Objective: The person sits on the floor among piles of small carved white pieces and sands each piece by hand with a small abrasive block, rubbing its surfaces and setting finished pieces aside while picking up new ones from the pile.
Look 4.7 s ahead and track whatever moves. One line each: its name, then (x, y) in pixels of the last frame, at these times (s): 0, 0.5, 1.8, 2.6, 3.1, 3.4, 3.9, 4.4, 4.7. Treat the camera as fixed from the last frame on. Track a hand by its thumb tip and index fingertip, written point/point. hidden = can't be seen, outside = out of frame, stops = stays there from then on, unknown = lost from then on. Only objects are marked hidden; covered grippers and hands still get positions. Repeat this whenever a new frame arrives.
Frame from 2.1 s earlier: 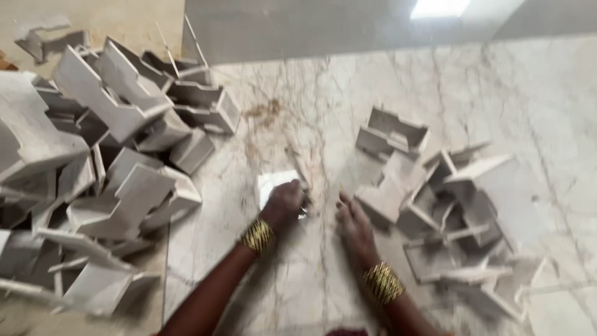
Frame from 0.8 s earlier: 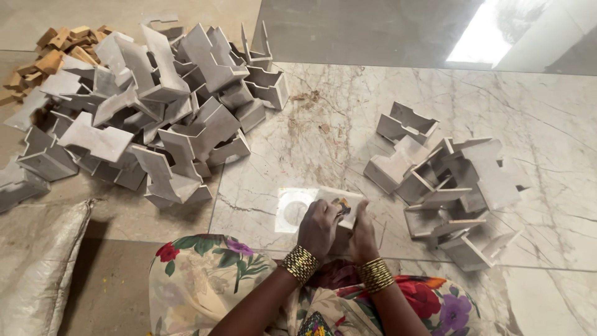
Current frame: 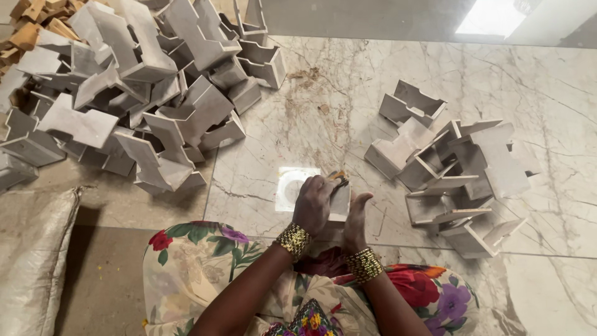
small dark abrasive block: (339, 180) (330, 184) (346, 204) (328, 181) (334, 181) (314, 175) (325, 172) (317, 171) (325, 171)
large white carved holder: (336, 201) (330, 203) (343, 196) (339, 199) (346, 198) (348, 184) (347, 177) (337, 188) (346, 187)
left hand: (331, 192)/(333, 182) (337, 185)/(334, 186) (333, 212)/(340, 196) (332, 187)/(329, 181) (334, 189)/(331, 178) (310, 180)/(308, 178) (323, 177)/(320, 171) (311, 172)/(314, 168) (320, 173)/(322, 164)
right hand: (372, 197)/(337, 184) (373, 189)/(341, 182) (372, 185)/(351, 185) (364, 185)/(349, 183) (375, 186)/(364, 182) (380, 183)/(370, 177) (371, 181)/(345, 188) (369, 178)/(340, 171) (374, 176)/(340, 169)

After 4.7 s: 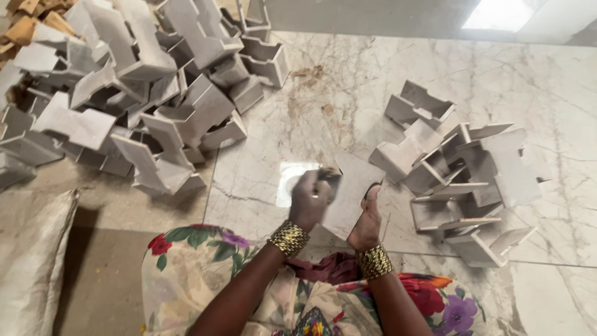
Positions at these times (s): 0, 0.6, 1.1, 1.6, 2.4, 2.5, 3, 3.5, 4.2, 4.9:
small dark abrasive block: (328, 176) (345, 183) (355, 215) (371, 220) (345, 220) (335, 216) (323, 193) (316, 193) (305, 191) (315, 181)
large white carved holder: (350, 193) (352, 197) (360, 193) (384, 187) (360, 195) (354, 191) (337, 211) (384, 178) (334, 198) (354, 190)
left hand: (323, 178)/(325, 169) (341, 179)/(343, 180) (350, 213)/(351, 204) (359, 223)/(366, 214) (333, 227)/(344, 214) (329, 218)/(334, 206) (326, 202)/(329, 198) (315, 250)/(310, 243) (307, 190)/(308, 182) (314, 187)/(311, 185)
right hand: (379, 183)/(344, 174) (363, 197)/(348, 188) (374, 191)/(345, 187) (407, 186)/(380, 175) (378, 184)/(359, 181) (371, 185)/(361, 183) (357, 192)/(349, 193) (414, 178)/(391, 182) (361, 185)/(341, 183) (374, 191)/(356, 189)

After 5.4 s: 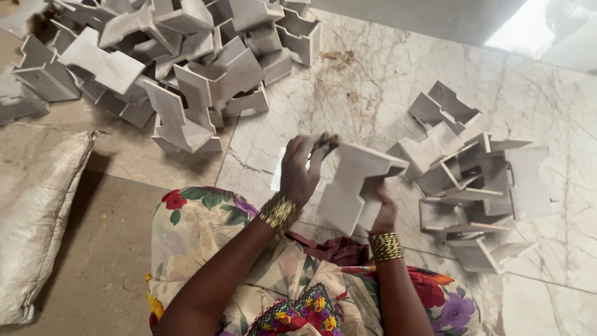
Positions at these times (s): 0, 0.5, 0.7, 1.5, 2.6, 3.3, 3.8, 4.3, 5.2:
small dark abrasive block: (327, 142) (339, 148) (338, 150) (332, 176) (483, 246) (431, 210) (284, 147) (293, 161) (308, 185)
large white carved holder: (359, 185) (369, 177) (361, 177) (348, 191) (530, 280) (525, 230) (515, 232) stops
small white notched holder: (177, 116) (177, 116) (177, 116) (177, 116) (177, 116) (177, 116) (177, 116) (188, 108) (349, 175)
left hand: (322, 147)/(319, 141) (333, 157)/(333, 152) (331, 153)/(329, 156) (326, 179)/(329, 174) (478, 249)/(480, 236) (430, 211)/(427, 206) (278, 144)/(285, 140) (234, 146)/(237, 141) (307, 179)/(307, 173)
right hand: (382, 183)/(368, 170) (390, 183)/(383, 168) (370, 183)/(373, 167) (351, 190)/(364, 164) (548, 289)/(553, 287) (542, 241)/(563, 244) (299, 155)/(299, 146) (216, 126)/(219, 127) (358, 187)/(354, 196)

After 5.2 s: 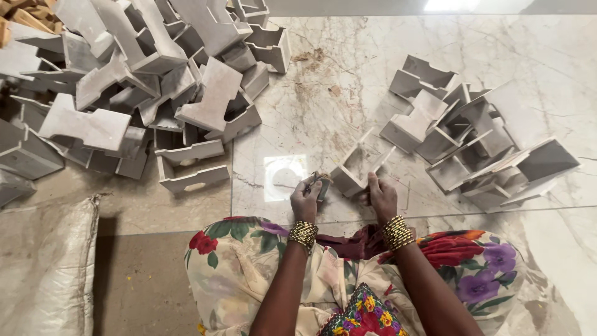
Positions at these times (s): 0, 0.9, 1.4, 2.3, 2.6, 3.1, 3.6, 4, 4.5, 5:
small dark abrasive block: (321, 185) (395, 171) (332, 187) (336, 184) (396, 180) (331, 149) (327, 144) (350, 181) (360, 139) (325, 178)
small white notched holder: (362, 163) (356, 157) (345, 170) (334, 159) (335, 161) (320, 159) (324, 159) (339, 170) (337, 174) (344, 167)
left hand: (319, 179)/(316, 174) (341, 178)/(336, 168) (341, 203)/(337, 186) (339, 191)/(333, 182) (331, 177)/(333, 171) (311, 163)/(317, 157) (306, 167)/(316, 161) (319, 170)/(324, 169) (343, 199)/(310, 169) (346, 198)/(322, 166)
right hand: (370, 173)/(367, 182) (404, 171)/(402, 168) (336, 189)/(330, 179) (346, 180)/(333, 175) (396, 182)/(399, 171) (322, 158)/(322, 147) (318, 160)/(316, 149) (348, 188)/(345, 183) (361, 142)/(363, 136) (325, 169)/(317, 165)

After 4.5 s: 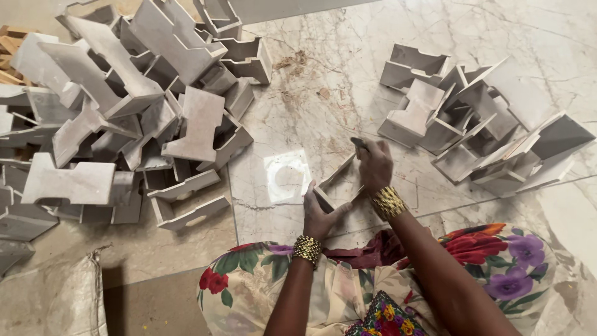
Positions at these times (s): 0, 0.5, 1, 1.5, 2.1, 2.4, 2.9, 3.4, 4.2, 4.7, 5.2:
small dark abrasive block: (358, 144) (329, 190) (354, 197) (354, 189) (398, 187) (406, 174) (351, 186) (389, 160) (357, 208) (461, 118) (457, 116)
small white notched holder: (340, 185) (347, 177) (349, 179) (348, 176) (349, 178) (345, 180) (353, 179) (345, 178) (348, 176) (427, 88) (453, 85)
left hand: (350, 208)/(312, 181) (354, 206)/(324, 176) (356, 204)/(317, 176) (354, 202)/(319, 175) (351, 206)/(320, 175) (330, 198)/(319, 184) (337, 191)/(321, 189) (338, 208)/(317, 181) (345, 206)/(311, 181) (432, 114)/(399, 104) (429, 130)/(417, 112)
right hand: (361, 147)/(361, 140) (327, 181)/(318, 178) (358, 188)/(352, 182) (352, 191)/(345, 186) (395, 189)/(392, 189) (409, 176)/(408, 163) (354, 181)/(348, 182) (394, 162)/(391, 156) (370, 203)/(355, 203) (464, 117)/(461, 110) (459, 115)/(456, 108)

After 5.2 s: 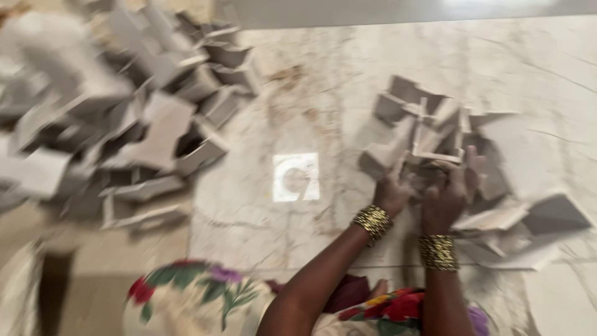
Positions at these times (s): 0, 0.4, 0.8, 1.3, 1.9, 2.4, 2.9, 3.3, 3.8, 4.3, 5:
small dark abrasive block: (437, 170) (353, 188) (344, 198) (350, 196) (306, 227) (318, 218) (292, 224) (280, 237) (360, 204) (278, 238) (369, 219)
small white notched holder: (440, 133) (405, 138) stops
small white notched holder: (145, 203) (145, 203) (145, 203) (224, 211) (289, 221) (304, 222) (305, 213) (306, 211) (297, 213) stops
left hand: (412, 175)/(404, 152) (289, 181)/(281, 175) (161, 194)/(150, 235) (235, 214)/(222, 213) (275, 205)/(261, 194) (302, 227)/(306, 214) (285, 210)/(312, 208) (280, 208)/(313, 208) (276, 208)/(309, 206) (270, 212)/(307, 211) (305, 242)/(308, 220)
right hand: (440, 169)/(438, 161) (352, 190)/(352, 187) (348, 200)/(344, 196) (356, 195)/(355, 188) (312, 227)/(310, 221) (324, 225)/(324, 218) (291, 230)/(284, 220) (283, 243)/(272, 229) (365, 197)/(369, 187) (285, 250)/(279, 242) (376, 217)/(377, 208)

